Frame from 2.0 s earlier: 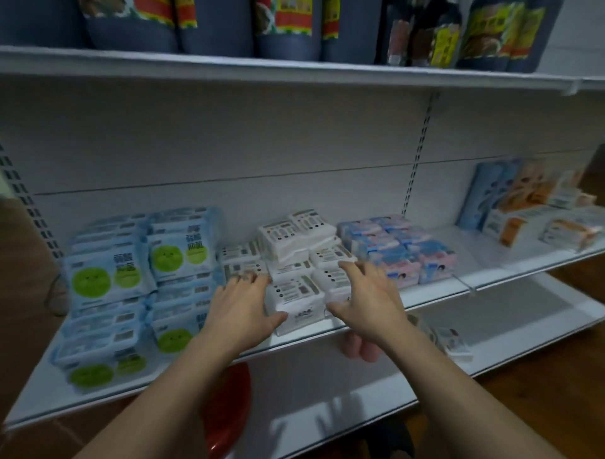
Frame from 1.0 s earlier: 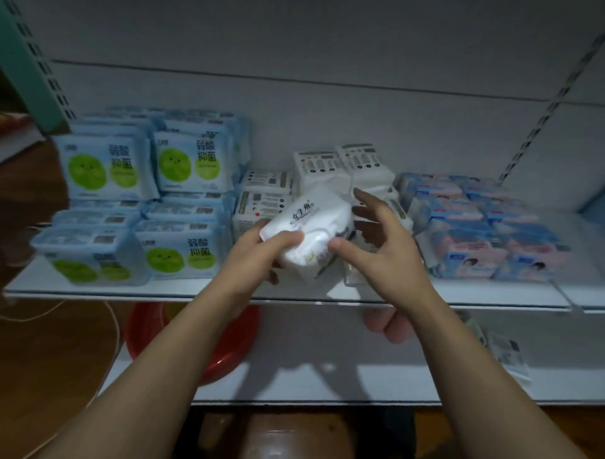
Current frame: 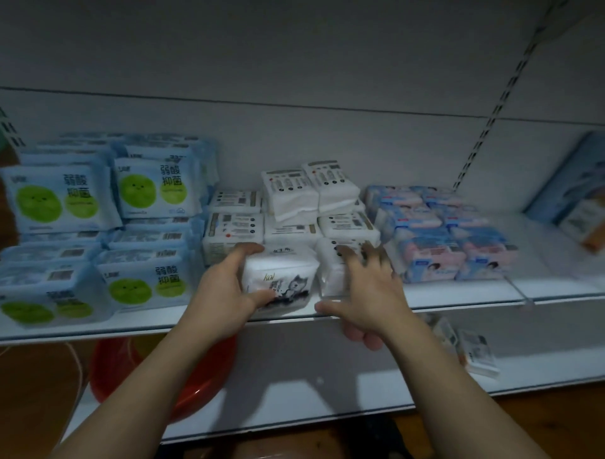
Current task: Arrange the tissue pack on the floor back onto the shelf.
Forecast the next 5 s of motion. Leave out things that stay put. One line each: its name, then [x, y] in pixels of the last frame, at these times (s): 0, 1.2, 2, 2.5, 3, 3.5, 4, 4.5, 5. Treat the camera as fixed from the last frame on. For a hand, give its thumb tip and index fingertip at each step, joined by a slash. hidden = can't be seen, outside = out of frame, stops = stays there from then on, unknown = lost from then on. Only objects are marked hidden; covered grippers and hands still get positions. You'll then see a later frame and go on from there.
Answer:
white tissue pack with cat print: [281, 278] [293, 271] [308, 274] stops
white tissue pack with cat print: [340, 268] [353, 270] [366, 268] [364, 275] stops
white tissue pack with cat print: [289, 193] [289, 193] [289, 193] [289, 193] [291, 198] [285, 192] [264, 175] [262, 185] [275, 186]
white tissue pack with cat print: [331, 185] [331, 185] [331, 185] [331, 185] [331, 185] [331, 185] [331, 185] [321, 175] [364, 194]
left hand: [276, 293]/[265, 249] [278, 282]/[283, 249] [298, 251]/[291, 220] [278, 208]/[277, 189] [276, 177]/[276, 171] [268, 194]/[255, 168] [272, 178]/[223, 140] [263, 189]/[237, 156] [278, 188]/[259, 158]
right hand: [314, 306]/[342, 245] [364, 273]/[347, 242] [349, 265]/[351, 229] [296, 212]/[301, 181] [275, 211]/[289, 169] [304, 177]/[290, 189] [271, 177]/[273, 185] [314, 173]/[332, 161] [386, 175]/[370, 182]

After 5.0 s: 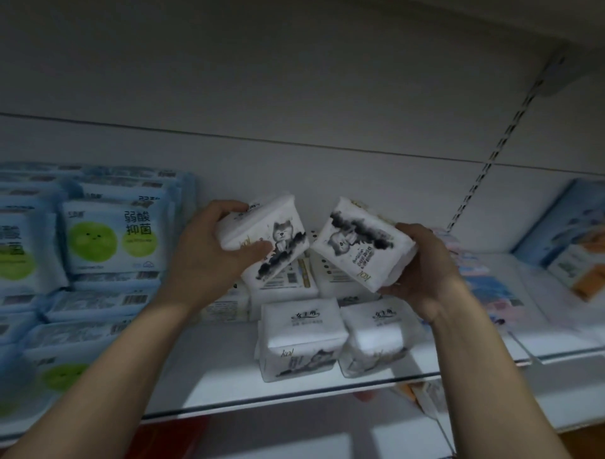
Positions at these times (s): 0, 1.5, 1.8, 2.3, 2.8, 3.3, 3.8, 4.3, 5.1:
white tissue pack with cat print: [266, 239] [243, 337] [235, 348] [235, 348] [235, 348] [235, 348] [235, 348] [235, 348] [246, 342]
white tissue pack with cat print: [364, 244] [372, 263] [339, 264] [278, 293] [259, 313] [295, 288] [430, 239] [425, 256] [422, 247]
left hand: [270, 244]/[248, 207] [236, 350]/[252, 298] [331, 261]/[303, 256] [272, 311]/[278, 237] [251, 335]/[263, 265] [286, 308]/[292, 234] [351, 256]/[349, 207] [291, 284]/[303, 272] [261, 339]/[259, 291]
right hand: [392, 229]/[372, 235] [407, 270]/[375, 262] [361, 285]/[337, 273] [389, 308]/[390, 278] [364, 343]/[362, 289] [333, 318]/[350, 246] [430, 237]/[455, 216] [434, 230]/[453, 212] [217, 259]/[219, 234]

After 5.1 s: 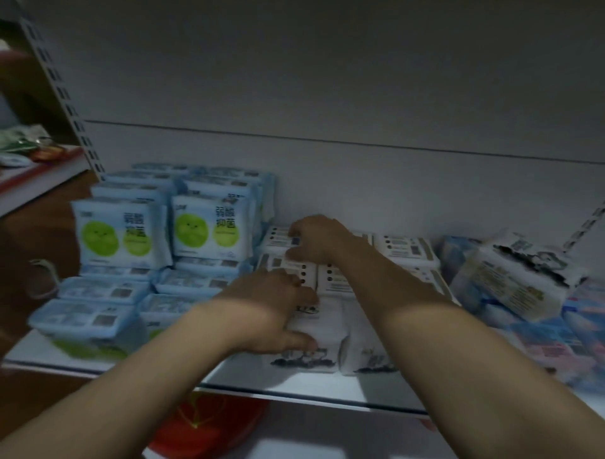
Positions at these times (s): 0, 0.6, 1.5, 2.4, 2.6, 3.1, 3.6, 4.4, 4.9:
white tissue pack with cat print: [281, 238] [310, 205] [315, 209] [293, 236] stops
white tissue pack with cat print: [359, 239] [359, 239] [359, 239] [359, 239] [342, 242] [343, 245] [371, 215] [353, 228] [356, 228]
left hand: [321, 339]/[323, 292] [307, 341]/[313, 291] [259, 203]/[245, 164] [237, 239]/[235, 189] [291, 268]/[304, 236] [308, 271]/[316, 260] [348, 227]/[312, 184] [283, 274]/[302, 259] [283, 278]/[305, 267]
right hand: [287, 255]/[291, 232] [321, 189]/[330, 185] [320, 233]/[334, 189] [327, 242]/[324, 210] [339, 250]/[348, 221] [347, 241]/[353, 235] [388, 215]/[385, 221] [351, 244]/[364, 206] [365, 241]/[363, 202]

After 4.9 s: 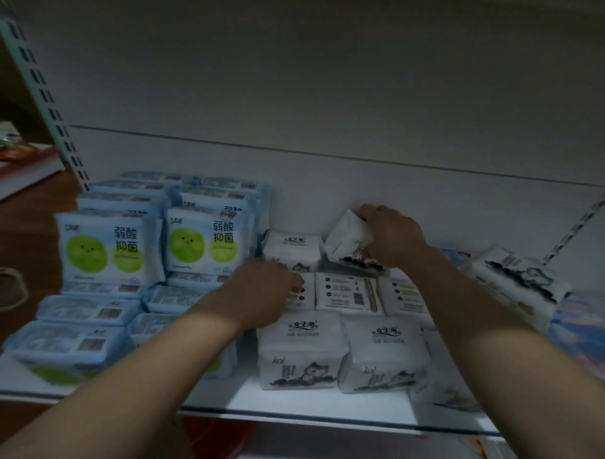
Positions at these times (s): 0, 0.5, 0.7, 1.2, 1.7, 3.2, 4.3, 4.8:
white tissue pack with cat print: [354, 241] [353, 243] [359, 237] [335, 254] [345, 256] stops
white tissue pack with cat print: [414, 269] [414, 269] [414, 269] [414, 269] [404, 263] [405, 233] [394, 250] [406, 262]
white tissue pack with cat print: [299, 292] [299, 292] [299, 292] [299, 292] [299, 292] [299, 292] [292, 294] [284, 274]
left hand: [282, 292]/[303, 280] [285, 298]/[302, 281] [284, 298]/[300, 282] [285, 301]/[301, 283] [287, 303]/[300, 286] [377, 234]/[353, 184] [297, 310]/[313, 279] [296, 296]/[317, 250]
right hand: [362, 254]/[360, 215] [365, 250]/[359, 216] [369, 248]/[371, 213] [348, 265]/[342, 240] [401, 257]/[386, 236] [393, 243]/[385, 177] [391, 254]/[385, 218] [401, 250]/[388, 223]

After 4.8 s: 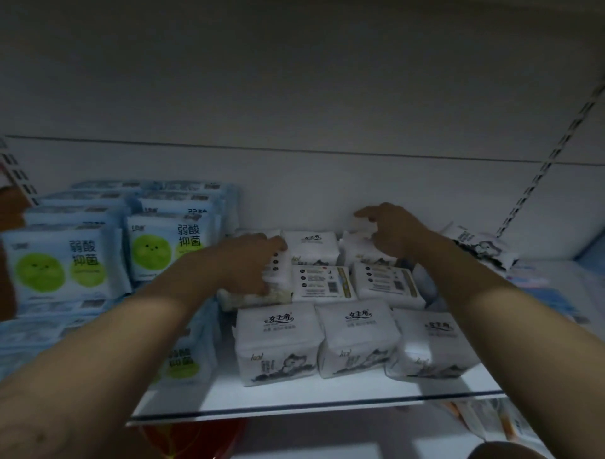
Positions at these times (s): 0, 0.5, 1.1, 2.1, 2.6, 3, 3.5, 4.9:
white tissue pack with cat print: [257, 271] [287, 216] [302, 250] [283, 268] [276, 277] [265, 276] stops
white tissue pack with cat print: [322, 283] [322, 283] [322, 283] [322, 283] [322, 283] [335, 282] [340, 283] [335, 278]
left hand: [271, 292]/[288, 244] [283, 191]/[294, 203] [295, 253]/[287, 196] [274, 278]/[277, 227] [263, 281]/[273, 239] [321, 276]/[324, 241] [331, 288]/[340, 262] [345, 285]/[342, 247]
right hand: [369, 237]/[356, 211] [331, 225]/[337, 168] [317, 245]/[325, 229] [326, 282]/[332, 282] [336, 285]/[335, 279] [372, 269]/[360, 257] [392, 279]/[375, 260] [432, 265]/[419, 254]

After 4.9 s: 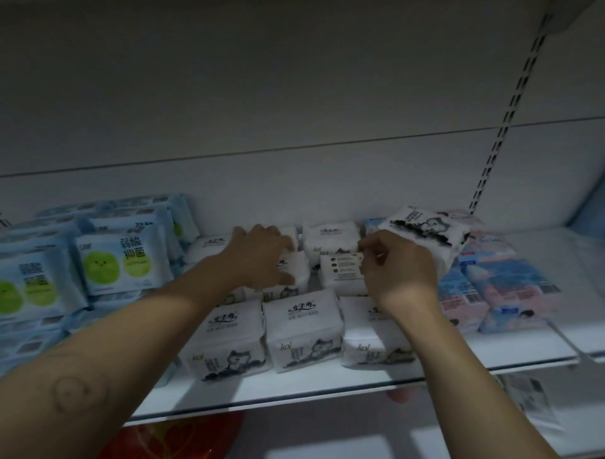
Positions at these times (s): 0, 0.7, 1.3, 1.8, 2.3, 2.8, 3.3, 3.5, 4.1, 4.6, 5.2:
white tissue pack with cat print: [303, 330] [303, 330] [303, 330] [303, 330] [303, 330] [303, 330] [291, 323] [286, 319] [278, 315] [284, 321] [284, 321]
white tissue pack with cat print: [376, 334] [376, 334] [376, 334] [376, 334] [376, 334] [375, 336] [341, 329] [342, 312] [355, 303] [348, 318] [348, 318]
white tissue pack with cat print: [227, 343] [227, 343] [227, 343] [227, 343] [227, 343] [227, 343] [193, 338] [190, 333] [188, 331] [157, 351] [157, 351]
white tissue pack with cat print: [425, 237] [425, 237] [425, 237] [425, 237] [425, 237] [425, 237] [425, 237] [425, 237] [425, 237] [405, 240] [219, 265]
white tissue pack with cat print: [345, 271] [350, 258] [318, 217] [305, 223] [348, 262] [340, 264] [340, 264] [340, 264] [340, 264] [340, 264] hidden
left hand: [296, 279]/[296, 242] [339, 249]/[347, 234] [293, 187]/[298, 200] [302, 234]/[293, 189] [344, 281]/[345, 232] [311, 298]/[311, 260] [255, 384]/[280, 322] [236, 368]/[275, 313] [247, 356]/[227, 314] [276, 334]/[257, 288] [223, 250]/[208, 227]
right hand: [370, 249]/[358, 240] [374, 279]/[370, 255] [319, 245]/[340, 217] [352, 213]/[363, 184] [422, 220]/[416, 207] [351, 346]/[352, 269] [347, 325]/[324, 284] [356, 340]/[340, 299] [304, 336]/[309, 305] [394, 245]/[427, 208] [243, 304]/[241, 232]

